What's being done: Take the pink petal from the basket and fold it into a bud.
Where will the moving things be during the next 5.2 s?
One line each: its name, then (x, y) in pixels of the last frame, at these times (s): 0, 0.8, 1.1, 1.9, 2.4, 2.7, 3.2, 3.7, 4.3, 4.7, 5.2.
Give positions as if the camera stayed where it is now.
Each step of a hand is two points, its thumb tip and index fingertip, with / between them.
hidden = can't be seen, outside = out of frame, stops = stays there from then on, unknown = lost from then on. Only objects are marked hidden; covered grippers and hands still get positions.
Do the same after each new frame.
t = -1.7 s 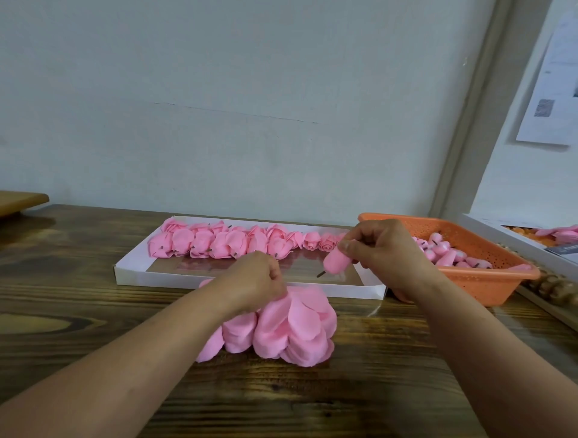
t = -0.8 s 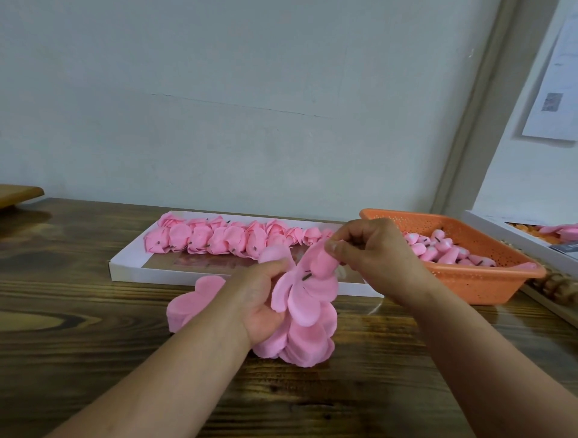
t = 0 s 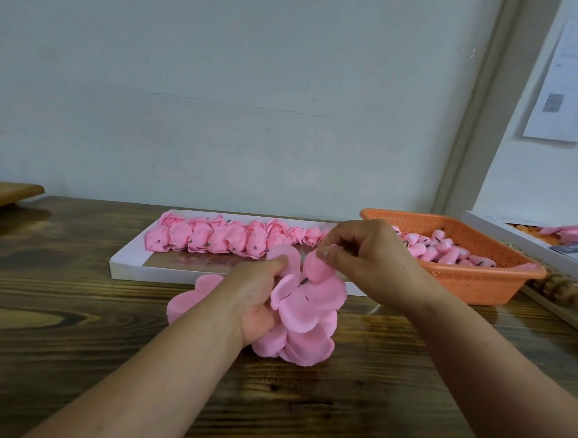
pink rose bud with stem: (317, 266) (309, 298) (313, 301) (321, 279) (308, 295) (307, 302) (312, 308) (312, 296) (313, 292) (302, 304) (305, 283)
pink five-lobed petal sheet: (305, 291) (307, 312) (315, 321) (308, 294) (298, 300) (301, 309) (313, 315) (314, 319) (304, 304) (302, 315) (308, 303)
left hand: (293, 264)/(300, 266) (294, 262)/(306, 275) (300, 243)/(322, 282) (307, 260)/(320, 279) (288, 282)/(287, 281) (293, 284)/(299, 291) (299, 258)/(322, 293) (306, 297)/(310, 304) (290, 256)/(306, 292) (282, 300)/(299, 307) (291, 266)/(307, 285)
right hand: (321, 249)/(318, 261) (305, 276)/(302, 288) (312, 282)/(304, 287) (324, 264)/(334, 274) (308, 278)/(301, 279) (305, 285)/(306, 290) (308, 287)/(299, 278) (310, 284)/(318, 287) (321, 278)/(324, 286) (308, 291)/(307, 297) (309, 265)/(300, 273)

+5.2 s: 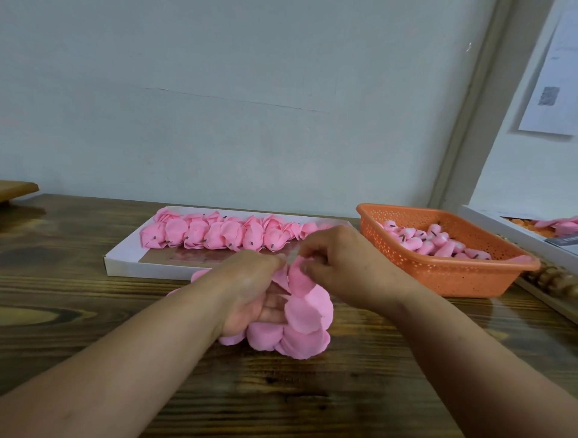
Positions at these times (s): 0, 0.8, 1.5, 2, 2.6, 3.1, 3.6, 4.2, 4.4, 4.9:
pink rose bud with stem: (301, 276) (300, 261) (295, 256) (302, 265) (301, 274) (312, 263) (312, 265) (303, 272) (302, 270) (304, 267)
pink five-lobed petal sheet: (303, 296) (294, 281) (293, 282) (300, 288) (292, 298) (297, 287) (311, 270) (303, 274) (302, 274) (301, 289)
left hand: (286, 260)/(302, 279) (281, 249)/(285, 259) (277, 212)/(309, 252) (288, 257)/(312, 259) (309, 278)/(323, 272) (295, 278)/(315, 266) (308, 285)/(306, 262) (291, 257)/(293, 260) (295, 253)/(284, 253) (304, 267)/(309, 248)
right hand: (304, 259)/(295, 267) (312, 249)/(308, 257) (298, 243)/(299, 250) (305, 250)/(305, 256) (293, 248)/(304, 259) (317, 247)/(319, 249) (318, 246)/(315, 250) (311, 252)/(310, 257) stops

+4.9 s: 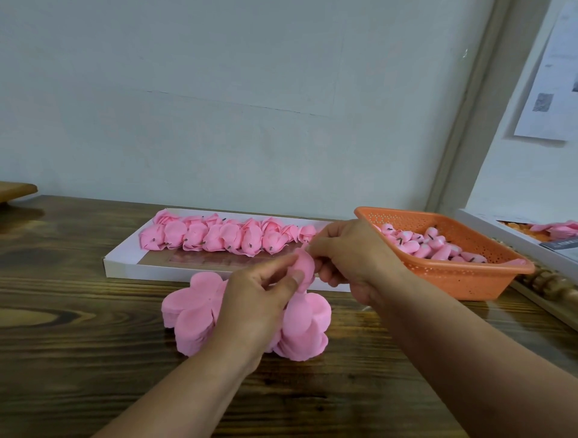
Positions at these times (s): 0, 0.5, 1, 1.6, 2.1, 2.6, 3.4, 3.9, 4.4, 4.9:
pink rose bud with stem: (303, 269) (300, 267) (302, 270) (294, 258) (300, 264) (306, 269) (306, 273) (304, 281) (304, 281) (301, 269)
pink five-lobed petal sheet: (300, 291) (296, 294) (296, 297) (291, 286) (302, 276) (306, 269) (306, 273) (304, 281) (304, 281) (301, 269)
left hand: (303, 270)/(307, 250) (298, 272)/(303, 249) (299, 268)/(308, 252) (297, 256)/(300, 251) (305, 263)/(308, 252) (308, 268)/(316, 255) (302, 270)/(312, 258) (299, 272)/(308, 259) (298, 274)/(309, 255) (285, 251)/(292, 235)
right hand: (308, 255)/(310, 257) (305, 258)/(307, 259) (296, 247)/(313, 257) (316, 304)/(311, 273) (302, 284)/(299, 276) (309, 268)/(309, 269) (306, 257)/(309, 268) (301, 254)/(310, 270) (297, 267)/(300, 261) (292, 240)/(302, 246)

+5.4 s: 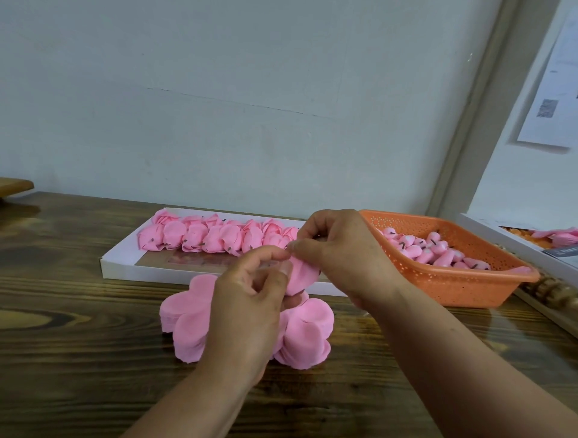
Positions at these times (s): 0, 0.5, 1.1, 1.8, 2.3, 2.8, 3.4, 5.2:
pink rose bud with stem: (302, 274) (296, 263) (302, 267) (297, 263) (295, 263) (295, 263) (309, 277) (283, 281)
pink five-lobed petal sheet: (302, 274) (296, 263) (302, 267) (297, 263) (295, 263) (295, 263) (309, 277) (283, 281)
left hand: (288, 259)/(301, 253) (284, 255)/(297, 246) (292, 256)/(310, 249) (286, 255)/(303, 246) (288, 256)/(303, 252) (288, 254)/(303, 248) (300, 277)/(317, 265) (319, 282)/(338, 307)
right hand: (289, 245)/(299, 251) (331, 246)/(320, 236) (311, 272)/(291, 247) (322, 267)/(294, 252) (312, 267)/(307, 271) (309, 260)/(307, 267) (325, 247)/(309, 229) (290, 267)/(283, 258)

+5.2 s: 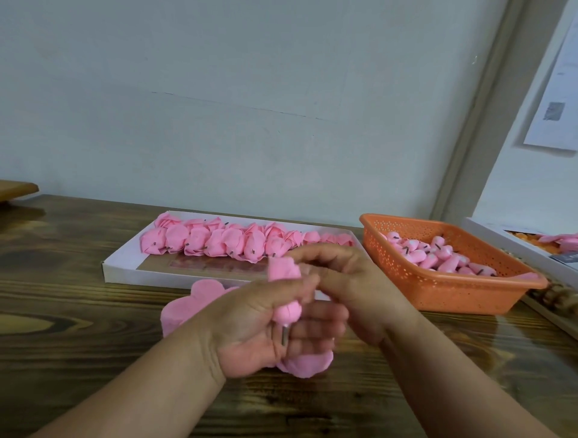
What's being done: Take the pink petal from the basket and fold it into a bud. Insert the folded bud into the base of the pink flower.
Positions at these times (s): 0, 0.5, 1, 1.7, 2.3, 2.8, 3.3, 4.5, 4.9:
pink rose bud with stem: (284, 291) (253, 264) (193, 250) (157, 243) hidden hidden hidden (143, 256) (143, 256)
pink five-lobed petal sheet: (284, 291) (253, 264) (193, 250) (157, 243) hidden hidden hidden (143, 256) (143, 256)
pink foam bud core: hidden hidden hidden hidden hidden hidden hidden (422, 224) (396, 229)
left hand: (322, 291)/(341, 318) (273, 242)/(286, 265) (219, 226)/(217, 256) (151, 229)/(146, 237) (145, 255)/(139, 258) (155, 256)/(146, 249) (173, 253)/(146, 239) (227, 294)/(235, 300) (229, 291)/(237, 297)
right hand: (292, 273)/(286, 265) (252, 286)/(257, 277) (249, 287)/(265, 255) (343, 268)/(348, 246) (366, 265)/(369, 249) (384, 245)/(390, 233) (426, 266)/(425, 264) (421, 224)/(417, 223) (392, 227)/(388, 225)

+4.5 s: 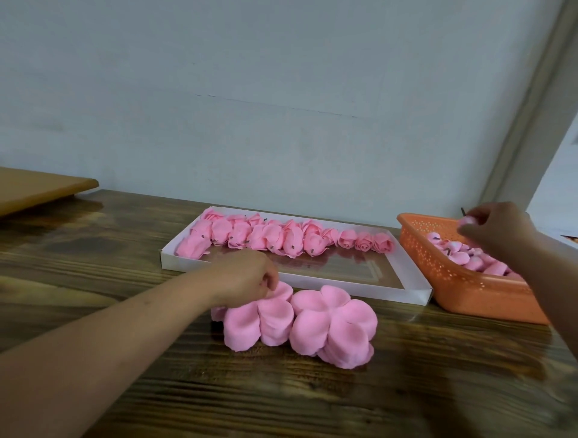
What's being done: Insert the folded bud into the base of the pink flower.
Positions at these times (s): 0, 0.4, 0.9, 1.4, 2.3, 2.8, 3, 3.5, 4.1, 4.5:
pink foam bud core: (468, 223) (440, 228) (376, 240) (340, 250) (358, 251) (358, 257) (354, 259) (350, 265) stops
pink five-lobed petal sheet: (258, 305) (260, 304) (284, 276) (316, 271) (316, 246) (332, 263) (331, 264) (336, 277) (336, 281) (339, 282)
left hand: (268, 285)/(275, 290) (269, 281)/(277, 287) (267, 246)/(266, 247) (297, 237)/(295, 240) (309, 235)/(320, 240) (322, 245)/(338, 252) (324, 246)/(338, 252) (334, 263)/(350, 263) (331, 269)/(341, 274) (346, 281)/(349, 277)
right hand: (467, 223)/(462, 223) (435, 225)/(431, 223) (370, 245)/(361, 231) (335, 255)/(326, 249) (352, 255)/(342, 240) (353, 260)/(344, 246) (348, 259)/(337, 244) (349, 262)/(340, 253) (347, 266)/(350, 262) (346, 272)/(343, 255)

